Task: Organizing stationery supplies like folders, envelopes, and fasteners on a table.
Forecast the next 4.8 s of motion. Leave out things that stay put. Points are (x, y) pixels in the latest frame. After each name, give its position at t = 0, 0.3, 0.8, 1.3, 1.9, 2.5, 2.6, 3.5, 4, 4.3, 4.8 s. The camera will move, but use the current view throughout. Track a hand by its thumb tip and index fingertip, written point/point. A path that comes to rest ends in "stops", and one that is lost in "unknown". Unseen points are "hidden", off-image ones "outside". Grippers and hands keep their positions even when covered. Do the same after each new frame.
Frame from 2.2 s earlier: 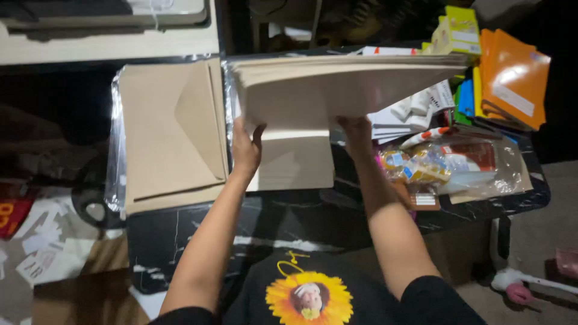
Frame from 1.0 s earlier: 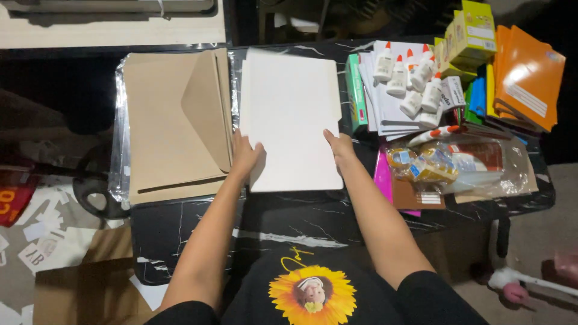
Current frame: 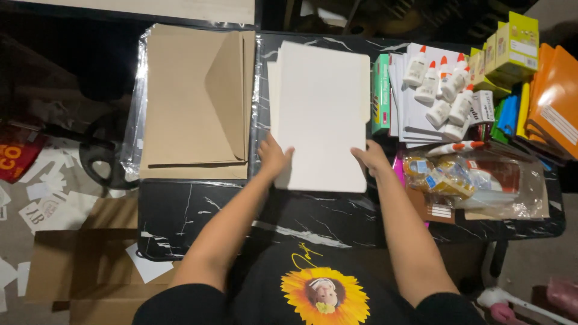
stack of long white folders: (322, 117) (326, 131) (330, 131) (330, 131) (330, 131) (327, 140) (326, 147) (342, 160) stops
stack of brown envelopes with clear plastic sleeves: (197, 102) (197, 102) (200, 97) (203, 98) (218, 81) (202, 74) (200, 70) (220, 61) (227, 65) stops
left hand: (292, 150)/(266, 132) (292, 164)/(269, 141) (166, 112)/(127, 107) (181, 136)/(163, 142) (244, 132)/(249, 133) (231, 120)/(233, 124) (230, 114)/(231, 118) (249, 111)/(251, 116) (176, 99)/(164, 95) (179, 89)/(177, 90) (179, 90)/(172, 100)
right hand: (351, 150)/(357, 144) (358, 165)/(367, 160) (248, 109)/(257, 115) (243, 96)/(249, 86) (245, 49)/(238, 36) (305, 79)/(315, 82) (303, 87)/(313, 91) (295, 91)/(300, 95) (292, 87)/(302, 84) (289, 86)/(299, 85) (289, 94)/(296, 93)

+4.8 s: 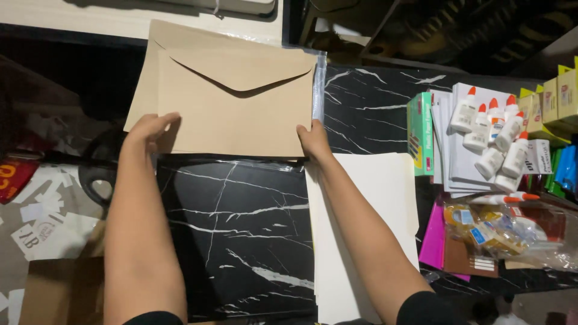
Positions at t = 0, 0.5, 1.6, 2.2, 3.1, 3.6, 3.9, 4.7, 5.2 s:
stack of long white folders: (366, 235) (366, 235) (366, 235) (366, 235) (366, 235) (366, 235) (366, 235) (391, 239) (394, 245)
stack of brown envelopes with clear plastic sleeves: (230, 95) (225, 98) (232, 101) (240, 76) (245, 91) (245, 82) stops
left hand: (176, 117)/(168, 126) (152, 118)/(141, 115) (172, 127)/(170, 120) (155, 113)/(170, 109) (182, 106)/(163, 94) (189, 98)/(167, 82) (306, 168)/(296, 150) (324, 204)/(306, 188) (317, 201)/(307, 186)
right hand: (297, 124)/(303, 121) (291, 126)/(296, 123) (301, 107)/(300, 100) (322, 106)/(327, 94) (313, 93)/(318, 90) (312, 113)/(323, 96) (349, 130)/(362, 114) (392, 208)/(413, 196) (389, 212)/(407, 197)

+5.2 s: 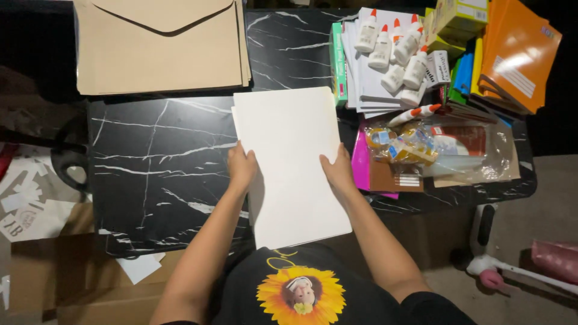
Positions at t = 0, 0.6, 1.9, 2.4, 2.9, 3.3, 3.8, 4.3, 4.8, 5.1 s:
stack of long white folders: (292, 165) (282, 173) (303, 109) (299, 77) (295, 49) (296, 58) (292, 58) (268, 65) (278, 80) (283, 84)
left hand: (251, 153)/(242, 141) (242, 162)/(235, 156) (252, 122)/(242, 99) (246, 101)/(235, 75) (243, 79)/(234, 59) (243, 73)/(239, 50) (243, 75)/(237, 52) (245, 66)/(241, 40) (217, 59)/(246, 57) (236, 52)/(239, 22)
right hand: (321, 156)/(341, 143) (316, 158)/(327, 149) (347, 118)/(357, 97) (337, 100)/(342, 89) (330, 87)/(335, 78) (362, 61)/(363, 50) (361, 54)/(389, 34) (309, 14)/outside (319, 43)/(332, 16) (331, 35)/(345, 12)

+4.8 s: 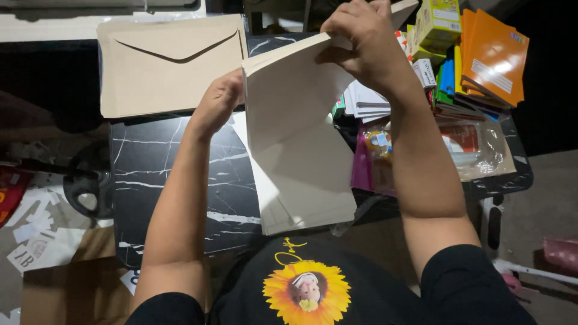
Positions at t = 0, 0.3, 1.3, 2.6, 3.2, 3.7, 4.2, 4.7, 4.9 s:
stack of long white folders: (303, 86) (305, 85) (305, 96) (322, 104) (327, 105) stops
left hand: (235, 82)/(258, 80) (249, 76)/(250, 51) (242, 109)/(240, 78) (325, 107)/(331, 68) (313, 89)/(327, 72) (303, 84)/(317, 71) (302, 83)/(313, 72) (305, 83)/(319, 74) (303, 83)/(320, 71)
right hand: (322, 62)/(333, 39) (332, 54)/(343, 35) (326, 69)/(329, 48) (337, 40)/(319, 16) (336, 34)/(337, 32) (333, 39)/(337, 28) (352, 38)/(333, 10) (333, 25)/(334, 34) (323, 39)/(329, 37)

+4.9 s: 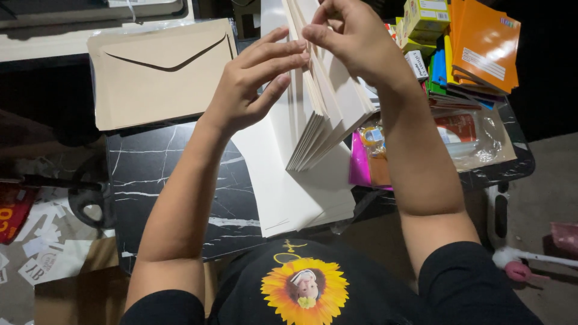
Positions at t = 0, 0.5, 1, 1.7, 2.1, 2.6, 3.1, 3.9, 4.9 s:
stack of long white folders: (318, 95) (314, 95) (313, 96) (314, 97) (317, 98) (318, 98) (318, 98) (317, 99) (295, 93)
left hand: (288, 74)/(304, 62) (274, 78)/(289, 69) (283, 74)/(299, 61) (276, 76)/(293, 60) (283, 75)/(299, 55) (285, 75)/(300, 55) (283, 74)/(298, 55) (291, 87)/(302, 51) (256, 118)/(238, 108)
right hand: (308, 30)/(313, 28) (330, 25)/(319, 6) (305, 28)/(312, 31) (312, 25)/(323, 35) (318, 30)/(319, 21) (306, 26)/(314, 31) (320, 15)/(319, 18) (311, 37)/(317, 9) (333, 104)/(334, 88)

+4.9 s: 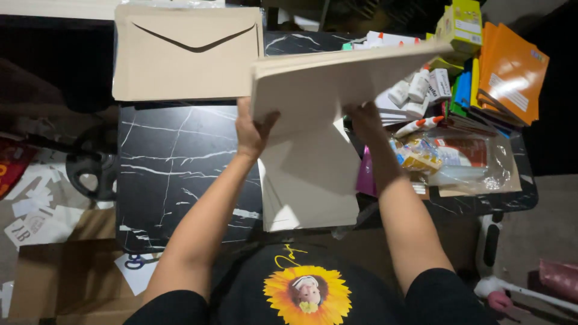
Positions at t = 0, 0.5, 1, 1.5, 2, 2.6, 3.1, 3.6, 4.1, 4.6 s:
stack of long white folders: (325, 90) (207, 128) (132, 176) (167, 162) (173, 157) (166, 143) stops
stack of short cream folders: (307, 179) (307, 179) (307, 179) (307, 179) (307, 179) (289, 146) (288, 144) (288, 125) (287, 128) (279, 124)
left hand: (275, 110)/(258, 96) (175, 97)/(154, 95) (139, 137)/(124, 140) (190, 136)/(177, 128) (110, 156)/(102, 156) (215, 147)/(211, 137) (264, 154)/(252, 146) (262, 129)/(257, 124) (254, 133)/(249, 124) (268, 144)/(261, 128)
right hand: (351, 106)/(354, 91) (245, 170)/(238, 167) (251, 181)/(240, 188) (249, 189)/(251, 191) (251, 183)/(251, 183) (329, 144)/(340, 132) (324, 150)/(342, 153) (328, 134)/(331, 131) (308, 142)/(322, 136) (307, 133)/(308, 101)

